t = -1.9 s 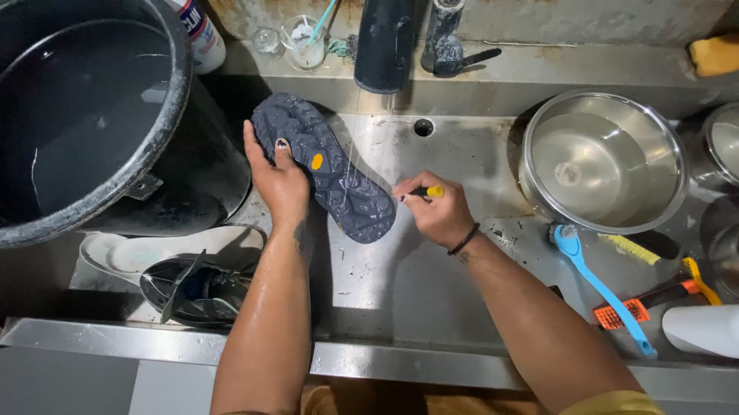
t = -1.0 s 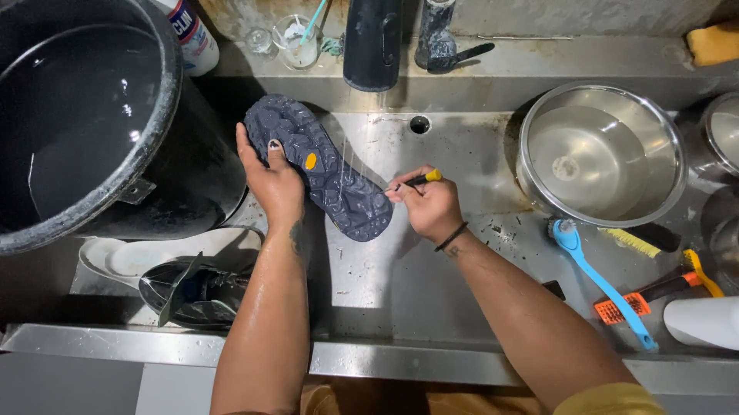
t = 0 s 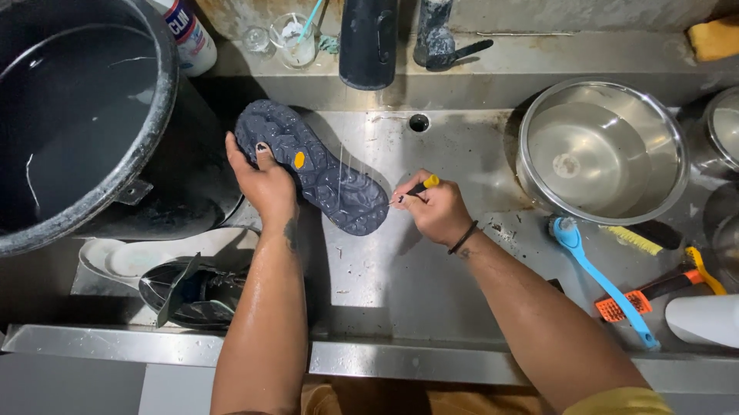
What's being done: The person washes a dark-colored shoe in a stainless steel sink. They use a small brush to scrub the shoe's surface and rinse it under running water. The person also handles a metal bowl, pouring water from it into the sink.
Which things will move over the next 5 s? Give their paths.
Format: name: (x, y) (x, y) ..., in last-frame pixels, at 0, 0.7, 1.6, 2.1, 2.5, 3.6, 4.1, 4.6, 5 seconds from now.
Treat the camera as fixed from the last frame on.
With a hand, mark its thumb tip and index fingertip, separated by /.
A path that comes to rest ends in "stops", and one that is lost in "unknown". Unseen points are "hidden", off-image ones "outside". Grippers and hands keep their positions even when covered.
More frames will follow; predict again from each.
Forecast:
dark shoe with yellow sole logo: (312, 167) (313, 168) (331, 174) (299, 137) (291, 111) (279, 127) (307, 157) (350, 179) (375, 192)
small yellow and black screwdriver: (417, 189) (399, 202) (451, 131) (496, 52) stops
left hand: (261, 149)/(230, 136) (265, 147)/(232, 133) (297, 132)/(278, 120) (235, 122)/(197, 108) (240, 105)/(188, 97) (269, 131)/(209, 109) (279, 140)/(228, 113) (310, 155)/(279, 116) (328, 158)/(301, 132)
right hand: (396, 196)/(397, 198) (377, 209)/(374, 213) (463, 157)/(459, 131) (499, 74)/(500, 75) (332, 211)/(331, 224) (386, 222)/(375, 200) (446, 149)/(458, 123) (588, 148)/(587, 156) (405, 102)/(390, 105)

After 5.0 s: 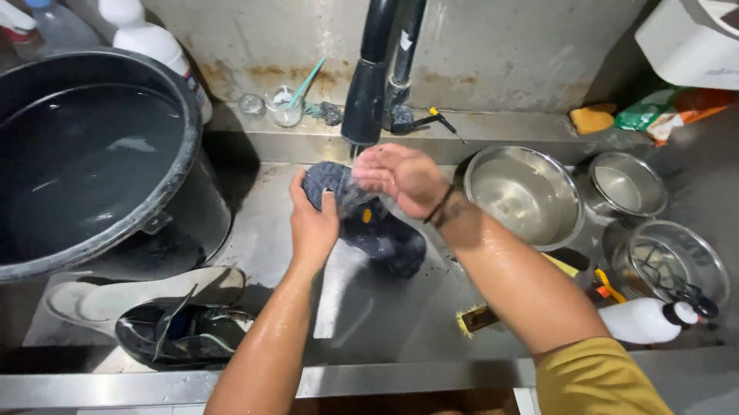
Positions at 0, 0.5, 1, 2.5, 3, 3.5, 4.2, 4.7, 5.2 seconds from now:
dark shoe with yellow sole logo: (364, 221) (363, 214) (340, 198) (340, 249) (349, 252) (356, 256) (357, 255) (361, 254) (362, 259)
left hand: (326, 193)/(301, 173) (324, 184)/(300, 175) (315, 184)/(296, 176) (294, 212)/(288, 212) (296, 213)/(288, 218) (302, 217)/(293, 223) (304, 215)/(295, 219) (306, 216)/(298, 219) (308, 219)/(296, 223)
right hand: (385, 151)/(373, 154) (480, 162)/(478, 169) (343, 227)/(332, 197) (379, 169)/(386, 172) (395, 170)/(391, 172) (383, 185)/(380, 177) (388, 172)/(390, 170) (519, 168)/(514, 170) (427, 232)/(427, 220)

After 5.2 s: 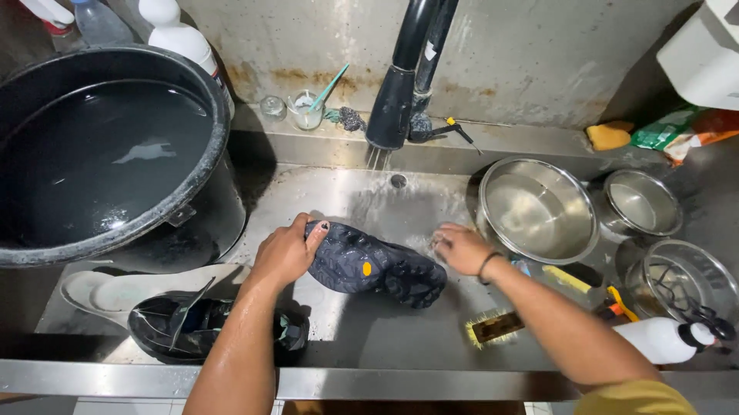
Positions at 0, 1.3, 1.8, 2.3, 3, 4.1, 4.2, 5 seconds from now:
dark shoe with yellow sole logo: (374, 266) (373, 268) (375, 267) (375, 262) (385, 226) (358, 238) stops
wooden scrub brush with yellow bristles: (494, 329) (494, 329) (494, 329) (494, 329) hidden (496, 316) (476, 291) (500, 309)
left hand: (323, 224)/(310, 226) (325, 223)/(317, 226) (324, 223)/(315, 226) (323, 224)/(313, 225) (357, 185)/(345, 206) (310, 187)/(308, 185) (314, 190)/(310, 184) (300, 193)/(293, 187)
right hand: (438, 243)/(438, 230) (421, 168)/(417, 162) (394, 193)/(389, 183) (454, 180)/(452, 170) (419, 197)/(403, 190) (500, 327)/(489, 295) (479, 311)/(476, 286) (424, 243)/(437, 224)

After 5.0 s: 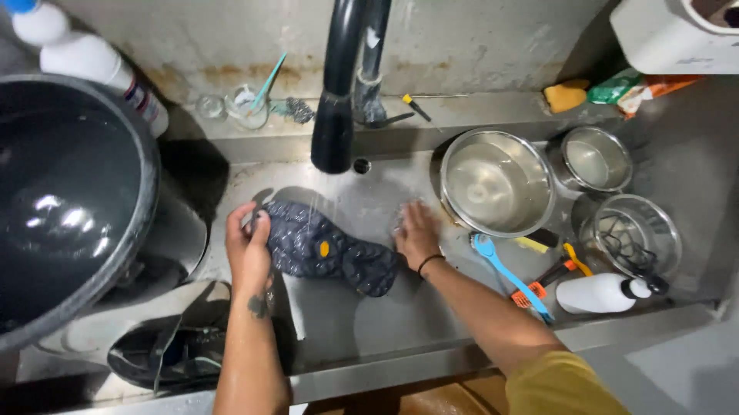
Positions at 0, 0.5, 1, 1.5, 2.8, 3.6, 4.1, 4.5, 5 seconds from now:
dark shoe with yellow sole logo: (327, 249) (323, 260) (315, 265) (317, 265) (327, 260) (328, 264) (320, 267) (312, 272) (292, 276)
large steel bowl: (497, 183) (504, 180) (514, 201) (580, 216) (499, 195) (483, 179) (461, 187) (436, 180) (414, 200)
wooden scrub brush with yellow bristles: (466, 291) (480, 301) stops
left hand: (257, 211)/(248, 204) (258, 226)/(251, 220) (250, 241)/(244, 236) (253, 242)/(248, 238) (254, 236)/(250, 234) (251, 237)/(249, 236) (245, 242)/(244, 240) (232, 262)/(229, 261) (209, 261)/(204, 260)
right hand: (394, 231)/(405, 209) (449, 226)/(464, 205) (523, 250)/(515, 244) (588, 238)/(600, 239) (524, 246)/(518, 250) (528, 234)/(529, 240) (499, 244)/(503, 252) (483, 229)/(493, 239) (446, 248)/(444, 253)

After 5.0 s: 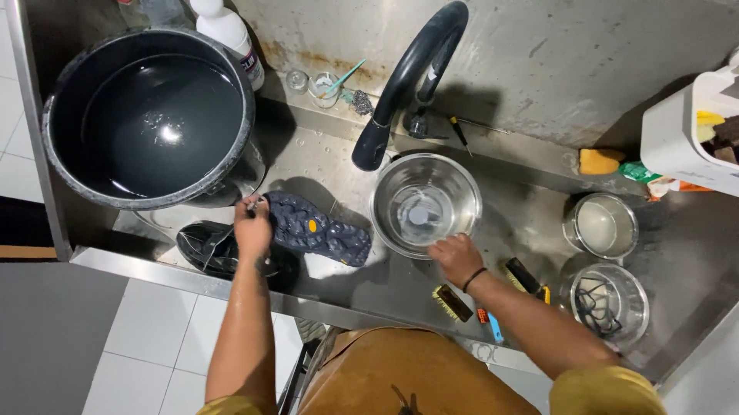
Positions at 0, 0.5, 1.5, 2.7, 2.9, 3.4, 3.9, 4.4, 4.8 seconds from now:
dark shoe with yellow sole logo: (314, 229) (288, 193) (270, 198) stops
large steel bowl: (426, 205) (376, 210) stops
left hand: (261, 198)/(258, 196) (273, 170)/(261, 151) (332, 232)/(319, 232) (334, 234)/(320, 224) stops
right hand: (437, 251)/(434, 255) (391, 250)/(388, 256) (359, 251)/(341, 237) (347, 223)/(338, 219) (378, 229)/(385, 225) (362, 241)/(371, 242) (364, 243)/(366, 243) (377, 215)/(388, 214) (365, 249)/(363, 246)

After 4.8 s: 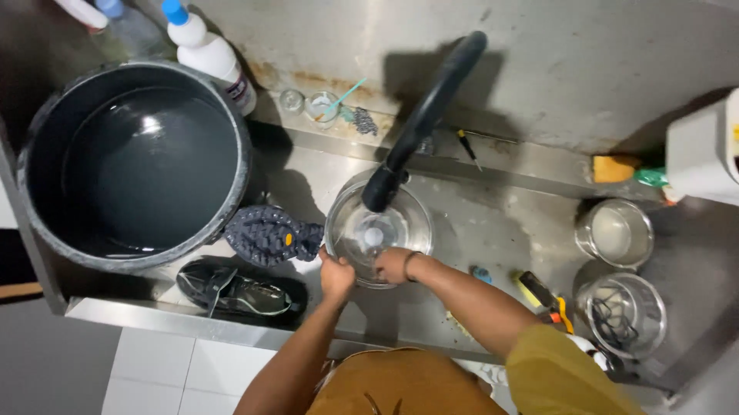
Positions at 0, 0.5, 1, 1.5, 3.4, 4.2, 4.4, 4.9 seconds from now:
dark shoe with yellow sole logo: (273, 236) (273, 236) (273, 236) (273, 236) (276, 240) (350, 227) (386, 248) (388, 219)
large steel bowl: (379, 231) (438, 262) (470, 247) (538, 248) (508, 222) stops
left hand: (341, 258)/(325, 246) (396, 293)/(389, 282) (342, 245)/(345, 242) (402, 235)/(390, 213) (285, 251)/(281, 234) (342, 232)/(324, 214) (386, 244)/(379, 216) (387, 280)/(375, 227)
right hand: (375, 270)/(371, 265) (463, 298)/(470, 291) (455, 264)/(463, 258) (545, 286)/(551, 273) (457, 149)/(456, 155) (459, 265)/(451, 256) (427, 278)/(440, 254) (414, 243)/(414, 237)

